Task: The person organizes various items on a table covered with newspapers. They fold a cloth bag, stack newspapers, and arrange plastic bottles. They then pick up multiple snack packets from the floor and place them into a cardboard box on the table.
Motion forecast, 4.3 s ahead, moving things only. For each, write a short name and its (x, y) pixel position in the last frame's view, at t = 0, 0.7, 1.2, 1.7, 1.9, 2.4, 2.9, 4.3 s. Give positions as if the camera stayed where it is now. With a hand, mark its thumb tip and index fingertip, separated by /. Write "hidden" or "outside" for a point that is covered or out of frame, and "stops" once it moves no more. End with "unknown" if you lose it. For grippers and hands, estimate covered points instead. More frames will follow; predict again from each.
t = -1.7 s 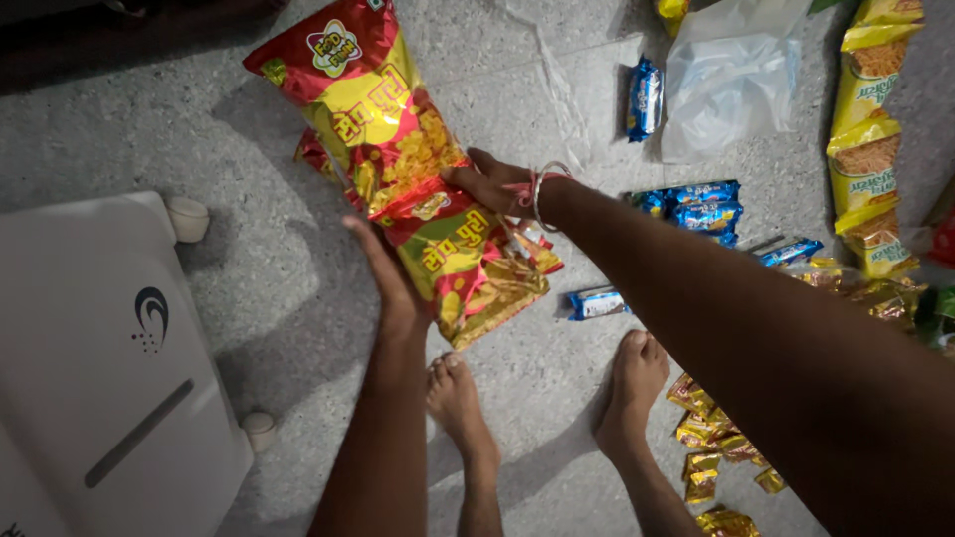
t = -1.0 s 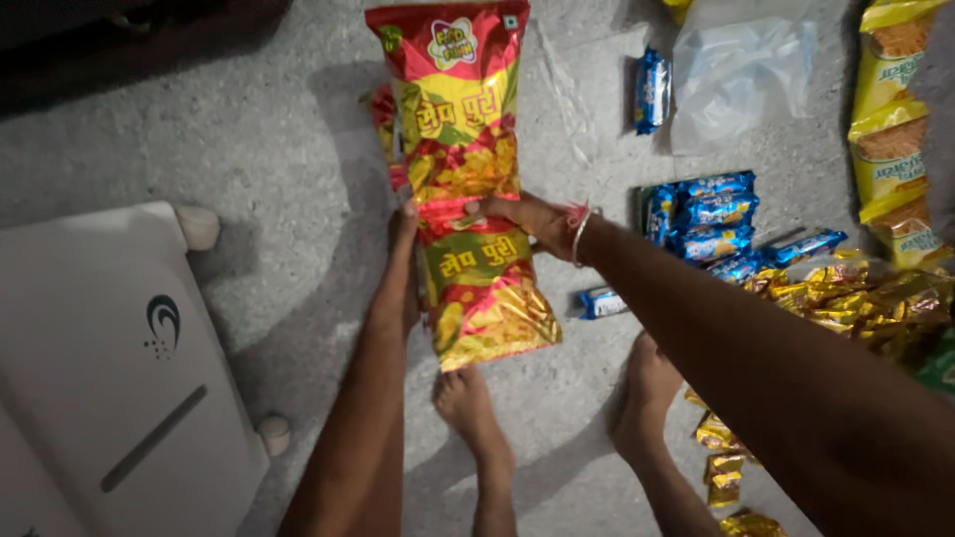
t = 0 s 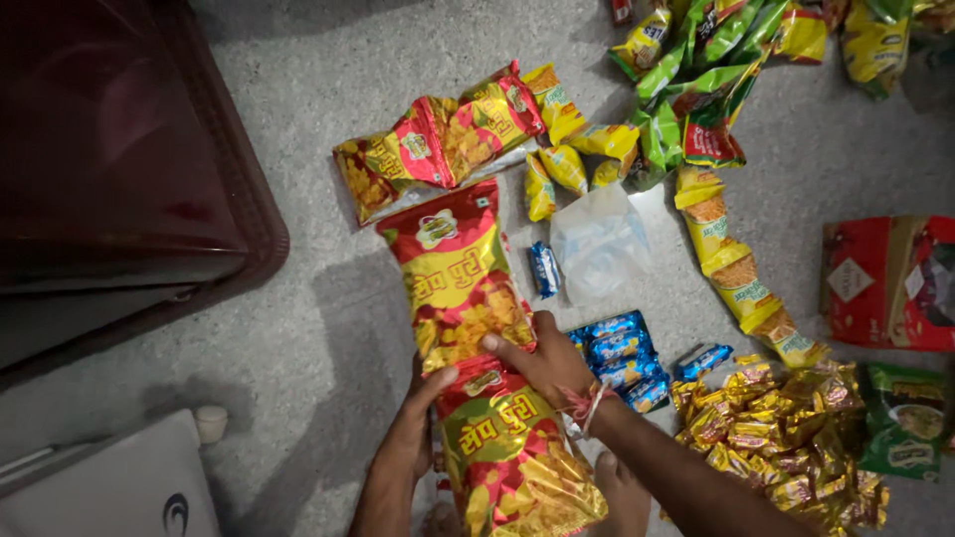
larger bunch of red and yellow snack packets: (480, 365) (428, 387) (388, 411) (408, 398) (434, 391) (546, 461) hidden hidden
smaller bunch of red and yellow snack packets: (440, 142) (440, 142) (440, 142) outside hidden hidden hidden hidden
left hand: (450, 370)/(445, 341) (416, 429)/(443, 416) (355, 345)/(361, 327) (380, 409)/(382, 382) (394, 435)/(370, 375) outside/(396, 370) unknown
right hand: (490, 342)/(523, 333) (497, 117)/(499, 141) (515, 118)/(517, 150) (527, 82)/(526, 92) (593, 90)/(590, 92) unknown

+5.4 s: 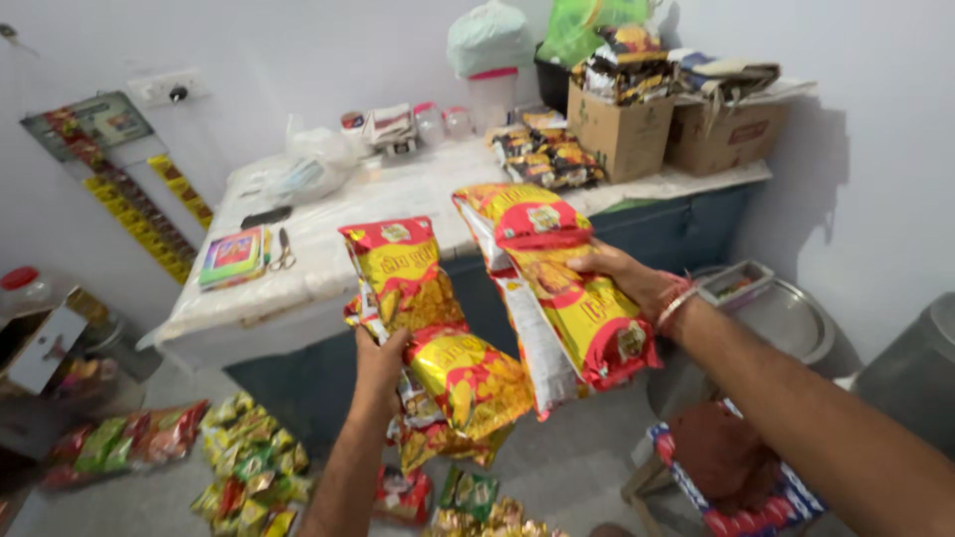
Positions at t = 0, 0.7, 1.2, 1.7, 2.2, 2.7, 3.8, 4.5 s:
larger bunch of red and yellow snack packets: (425, 328) (456, 168) (466, 140) (458, 160) (455, 160) (435, 140) (448, 155) (464, 166)
smaller bunch of red and yellow snack packets: (552, 280) (561, 124) (535, 83) (478, 104) (475, 111) (482, 113) (482, 131) (482, 131)
left hand: (406, 332)/(384, 310) (443, 165)/(438, 156) (454, 136)/(452, 135) (454, 138)/(453, 136) (449, 132)/(449, 134) (437, 133)/(419, 127) (437, 138)/(428, 149) (439, 169)/(438, 169)
right hand: (570, 266)/(545, 249) (573, 127)/(563, 128) (548, 85)/(541, 91) (483, 102)/(480, 113) (487, 124)/(478, 123) (488, 116)/(483, 127) (457, 142)/(462, 156) (478, 148)/(478, 147)

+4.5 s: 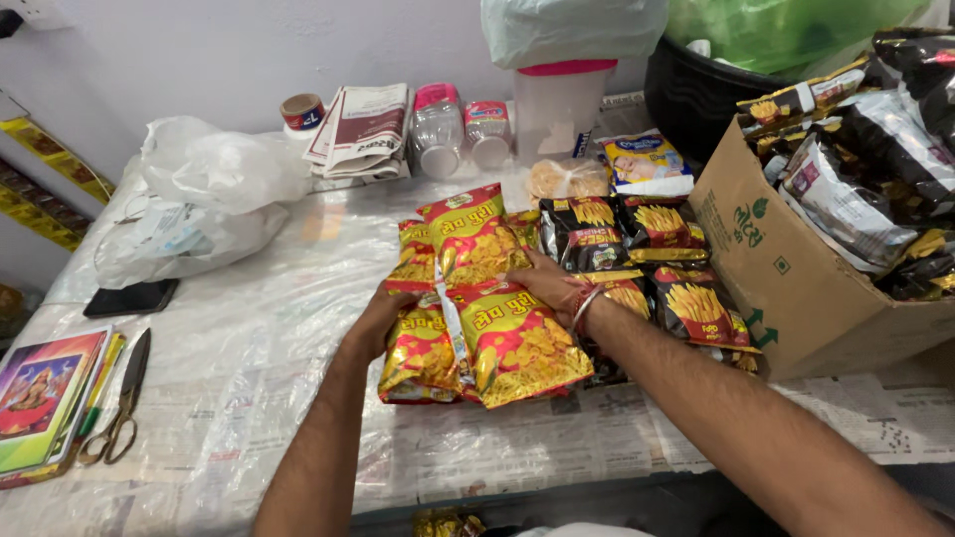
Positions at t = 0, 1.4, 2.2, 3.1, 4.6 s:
larger bunch of red and yellow snack packets: (470, 295) (476, 272) (474, 236) (469, 228) (455, 226)
left hand: (419, 295)/(420, 280) (431, 273)/(420, 243) (460, 216)/(462, 187) (442, 244)/(441, 230) (483, 223)/(465, 198)
right hand: (505, 276)/(507, 256) (500, 258)/(506, 238) (459, 235)/(465, 190) (470, 225)/(490, 201) (488, 226)/(494, 204)

